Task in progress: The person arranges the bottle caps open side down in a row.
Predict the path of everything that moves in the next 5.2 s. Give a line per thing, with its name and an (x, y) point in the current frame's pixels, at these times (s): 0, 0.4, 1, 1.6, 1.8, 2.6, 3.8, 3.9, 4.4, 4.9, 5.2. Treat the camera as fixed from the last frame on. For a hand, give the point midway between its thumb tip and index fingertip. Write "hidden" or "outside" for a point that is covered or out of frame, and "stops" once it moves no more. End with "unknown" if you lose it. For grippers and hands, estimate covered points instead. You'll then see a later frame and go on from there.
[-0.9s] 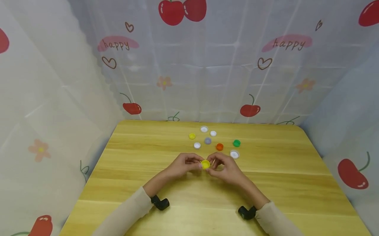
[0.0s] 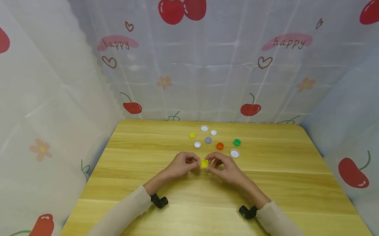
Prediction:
plain yellow bottle cap: (204, 164) (203, 165) (204, 165) (202, 163) (201, 164) (165, 166) stops
left hand: (202, 165) (202, 165) (203, 166) (202, 165) (200, 166) (165, 168) (180, 155) (185, 152) (196, 144) stops
right hand: (207, 165) (207, 166) (208, 166) (205, 165) (203, 166) (168, 168) (192, 153) (197, 149) (200, 145) stops

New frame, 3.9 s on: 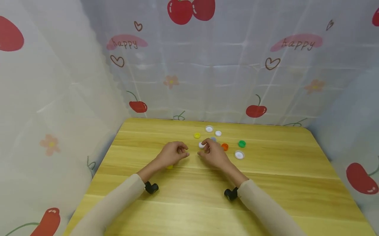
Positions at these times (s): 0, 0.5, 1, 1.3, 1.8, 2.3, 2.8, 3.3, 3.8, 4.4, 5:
white bottle cap with printed top: (201, 145) (202, 144) (202, 144) (202, 145) (203, 149) (205, 155) (206, 155) (205, 157) (201, 155) (204, 161) (206, 159)
left hand: (190, 152) (201, 144) (202, 145) (202, 146) (203, 150) (204, 156) (203, 156) (203, 158) (198, 157) (203, 160) (204, 160)
right hand: (201, 149) (205, 146) (204, 146) (204, 146) (206, 151) (207, 157) (209, 158) (208, 160) (208, 156) (207, 161) (208, 161)

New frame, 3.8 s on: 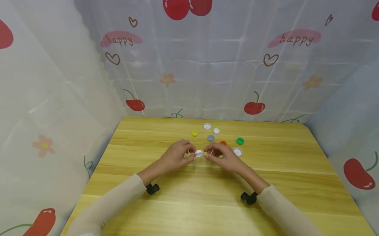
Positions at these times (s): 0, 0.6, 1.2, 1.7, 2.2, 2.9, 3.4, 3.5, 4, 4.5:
white bottle cap with printed top: (199, 153) (202, 159) (204, 157) (201, 157) (186, 159) (178, 164) stops
left hand: (197, 155) (201, 158) (203, 159) (200, 159) (187, 162) (178, 167) (178, 167) (178, 167) (188, 153) (193, 136)
right hand: (206, 154) (206, 159) (207, 159) (204, 158) (188, 161) (180, 166) (180, 166) (180, 166) (192, 154) (201, 138)

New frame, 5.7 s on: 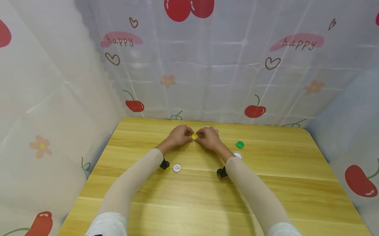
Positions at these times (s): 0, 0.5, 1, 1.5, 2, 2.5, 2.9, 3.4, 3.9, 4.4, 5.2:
yellow bottle cap with printed top: (194, 136) (196, 141) (202, 156) (201, 155) (200, 157) (200, 159) (198, 155) (198, 155) (201, 156) (202, 155) (190, 166)
left hand: (195, 137) (197, 142) (203, 156) (199, 154) (197, 156) (197, 159) (196, 156) (197, 156) (200, 157) (201, 157) (189, 167)
right hand: (196, 138) (199, 143) (205, 157) (204, 157) (203, 159) (203, 160) (203, 154) (203, 156) (204, 156) (205, 157) (193, 168)

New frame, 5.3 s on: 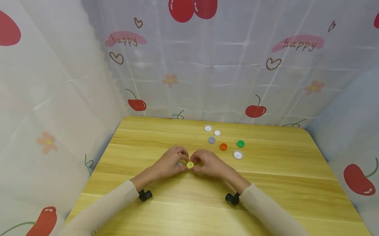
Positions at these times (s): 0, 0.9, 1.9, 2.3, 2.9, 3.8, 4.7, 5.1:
gray-blue bottle cap: (211, 140) (211, 140) (211, 140) (212, 140) (212, 141) (211, 153) (211, 156) (210, 159)
left hand: (190, 166) (190, 168) (212, 140) (212, 140) (213, 141) (211, 153) (208, 156) (207, 159)
right hand: (193, 166) (191, 168) (217, 141) (215, 140) (214, 142) (213, 154) (213, 158) (213, 161)

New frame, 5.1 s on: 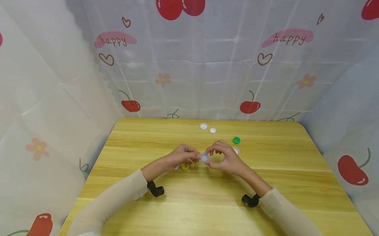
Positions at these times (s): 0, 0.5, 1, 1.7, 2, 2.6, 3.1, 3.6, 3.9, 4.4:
gray-blue bottle cap: (204, 157) (203, 158) (204, 158) (206, 158) (207, 155) (204, 157) (196, 164) stops
left hand: (202, 158) (200, 158) (202, 158) (204, 159) (205, 157) (204, 159) (196, 165) (196, 167) (198, 166) (212, 149)
right hand: (207, 159) (208, 158) (208, 158) (209, 158) (210, 156) (207, 159) (199, 166) (198, 168) (200, 167) (219, 151)

